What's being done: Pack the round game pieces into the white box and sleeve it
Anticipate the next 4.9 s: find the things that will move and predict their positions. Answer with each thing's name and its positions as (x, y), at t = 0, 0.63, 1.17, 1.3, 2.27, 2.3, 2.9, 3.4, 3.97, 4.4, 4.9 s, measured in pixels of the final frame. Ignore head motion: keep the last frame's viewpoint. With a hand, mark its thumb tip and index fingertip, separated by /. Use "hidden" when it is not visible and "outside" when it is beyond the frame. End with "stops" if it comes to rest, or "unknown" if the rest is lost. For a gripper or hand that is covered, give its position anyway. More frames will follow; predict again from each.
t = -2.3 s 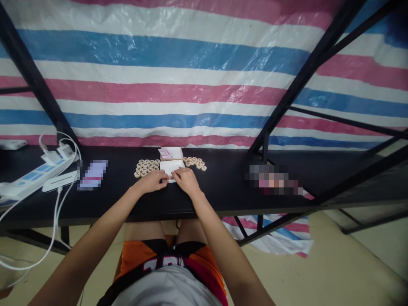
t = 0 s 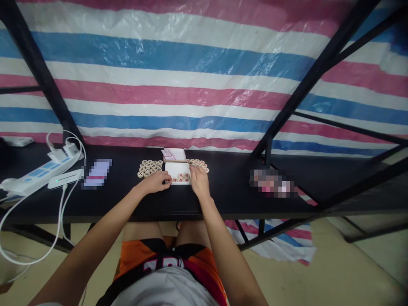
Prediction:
round wooden game piece: (193, 168) (194, 169) (175, 175) (176, 176) (178, 179) (178, 179) hidden hidden hidden hidden hidden
round wooden game piece: (207, 171) (207, 171) (207, 171) (207, 171) (204, 170) (204, 170) (179, 172) (174, 176) hidden hidden hidden
right hand: (196, 169)/(191, 168) (193, 170)/(191, 168) (178, 176)/(172, 174) (181, 176)/(174, 174) (200, 174)/(201, 168) (200, 174)/(201, 169) (180, 172)/(178, 169) (174, 177)/(172, 178) (190, 173)/(184, 172) (181, 174)/(179, 175) (180, 175)/(179, 176)

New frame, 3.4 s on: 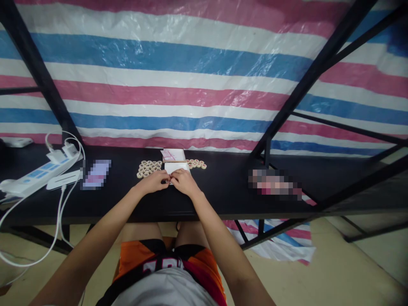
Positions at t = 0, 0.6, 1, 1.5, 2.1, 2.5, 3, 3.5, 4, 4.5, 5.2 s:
round wooden game piece: hidden hidden hidden hidden hidden hidden (204, 166) (204, 166) (204, 169) (204, 166) (186, 170)
left hand: (169, 183)/(169, 185) (169, 183)/(170, 183) (169, 183)/(170, 183) (169, 183)/(170, 183) (170, 182)/(172, 177) (171, 185)/(175, 180) (171, 184)/(178, 177) (172, 184)/(176, 179) (182, 197)/(176, 199) (188, 194)/(181, 199) (187, 192)/(180, 197)
right hand: (173, 178)/(170, 179) (189, 173)/(183, 172) (180, 175)/(177, 175) (179, 176)/(178, 176) (178, 175)/(175, 173) (180, 173)/(176, 172) (187, 177)/(177, 174) (196, 174)/(186, 171) (202, 174)/(201, 168) (204, 168)/(203, 167) (187, 168)/(185, 170)

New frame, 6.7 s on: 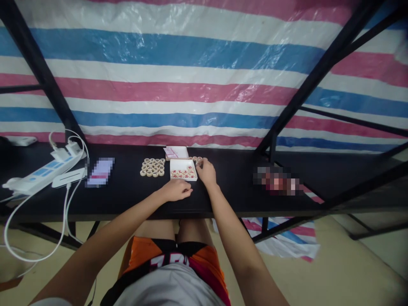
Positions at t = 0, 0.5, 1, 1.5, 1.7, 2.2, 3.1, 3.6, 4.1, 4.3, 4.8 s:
round wooden game piece: (198, 163) (184, 168) (186, 168) (187, 167) (187, 168) (187, 168) (189, 168) hidden hidden hidden hidden
left hand: (191, 190)/(184, 194) (191, 190)/(184, 195) (191, 190)/(184, 194) (191, 190)/(184, 194) (191, 190)/(184, 194) (191, 190)/(184, 195) (191, 190)/(184, 194) (191, 190)/(184, 194) (190, 190)/(184, 194) (191, 190)/(184, 194) (189, 184)/(187, 185)
right hand: (198, 165)/(198, 163) (185, 167)/(184, 170) (188, 167)/(187, 166) (188, 168)/(188, 166) (189, 167)/(188, 165) (190, 167)/(189, 167) (191, 167)/(191, 166) (194, 167)/(191, 165) (187, 168)/(184, 169) (188, 167)/(185, 169) (203, 166)/(204, 162)

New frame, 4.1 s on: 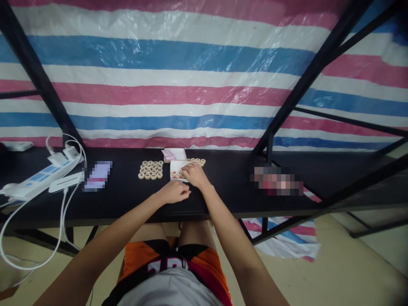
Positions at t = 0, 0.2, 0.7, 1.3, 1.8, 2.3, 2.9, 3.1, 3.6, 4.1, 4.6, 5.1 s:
round wooden game piece: hidden hidden (201, 165) (180, 167) (179, 168) (180, 169) hidden hidden hidden hidden hidden hidden
round wooden game piece: hidden hidden hidden hidden hidden (199, 164) (198, 165) (196, 164) (174, 164) (176, 167) (175, 168) hidden
left hand: (189, 192)/(183, 196) (189, 192)/(183, 196) (187, 186)/(186, 187) (180, 180)/(178, 179) (180, 179)/(179, 180) (180, 179)/(178, 180) (180, 179)/(178, 180) (182, 181)/(180, 182) (185, 190)/(180, 191) stops
right hand: (185, 170)/(182, 171) (186, 169)/(184, 171) (202, 168)/(202, 163) (180, 169)/(179, 168) (179, 167)/(179, 169) (201, 167)/(199, 162) (198, 167)/(197, 165) (196, 165)/(195, 163) (174, 168)/(172, 166) (182, 167)/(175, 168) (203, 166)/(201, 163) (202, 165)/(200, 164)

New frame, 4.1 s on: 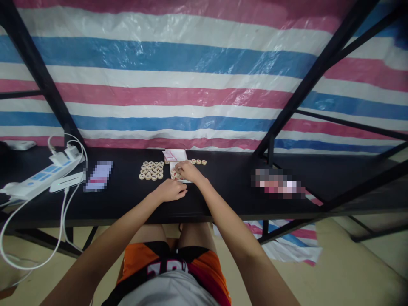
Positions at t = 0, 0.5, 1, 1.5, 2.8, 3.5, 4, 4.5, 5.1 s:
round wooden game piece: (204, 162) (203, 162) (202, 163) (191, 166) (189, 168) hidden hidden hidden hidden
round wooden game piece: (199, 162) (199, 162) (199, 162) hidden (199, 164) (184, 164) (185, 167) (184, 167) hidden
left hand: (186, 191)/(181, 193) (186, 191)/(181, 193) (186, 191)/(181, 194) (186, 191)/(182, 194) (186, 191)/(181, 194) (186, 191)/(181, 194) (186, 192)/(181, 194) (184, 186)/(179, 190) (176, 177)/(175, 178)
right hand: (183, 169)/(176, 169) (204, 167)/(202, 164) (202, 166)/(201, 165) (192, 167)/(189, 166) (200, 168)/(199, 165) (183, 164)/(183, 164) (185, 165)/(185, 167) (198, 166)/(193, 164) (199, 165)/(199, 164)

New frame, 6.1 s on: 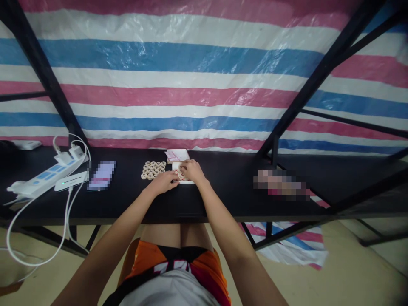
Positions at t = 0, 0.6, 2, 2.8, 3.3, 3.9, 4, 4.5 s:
round wooden game piece: hidden (163, 174) (169, 178) (174, 165) stops
left hand: (179, 183)/(179, 183) (167, 177)/(165, 177) (169, 180)/(171, 181) (174, 169)/(176, 167) (174, 165)/(173, 166) (161, 175)/(158, 176) (161, 176)/(158, 176) (161, 178)/(163, 176)
right hand: (183, 167)/(181, 167) (197, 165)/(195, 165) stops

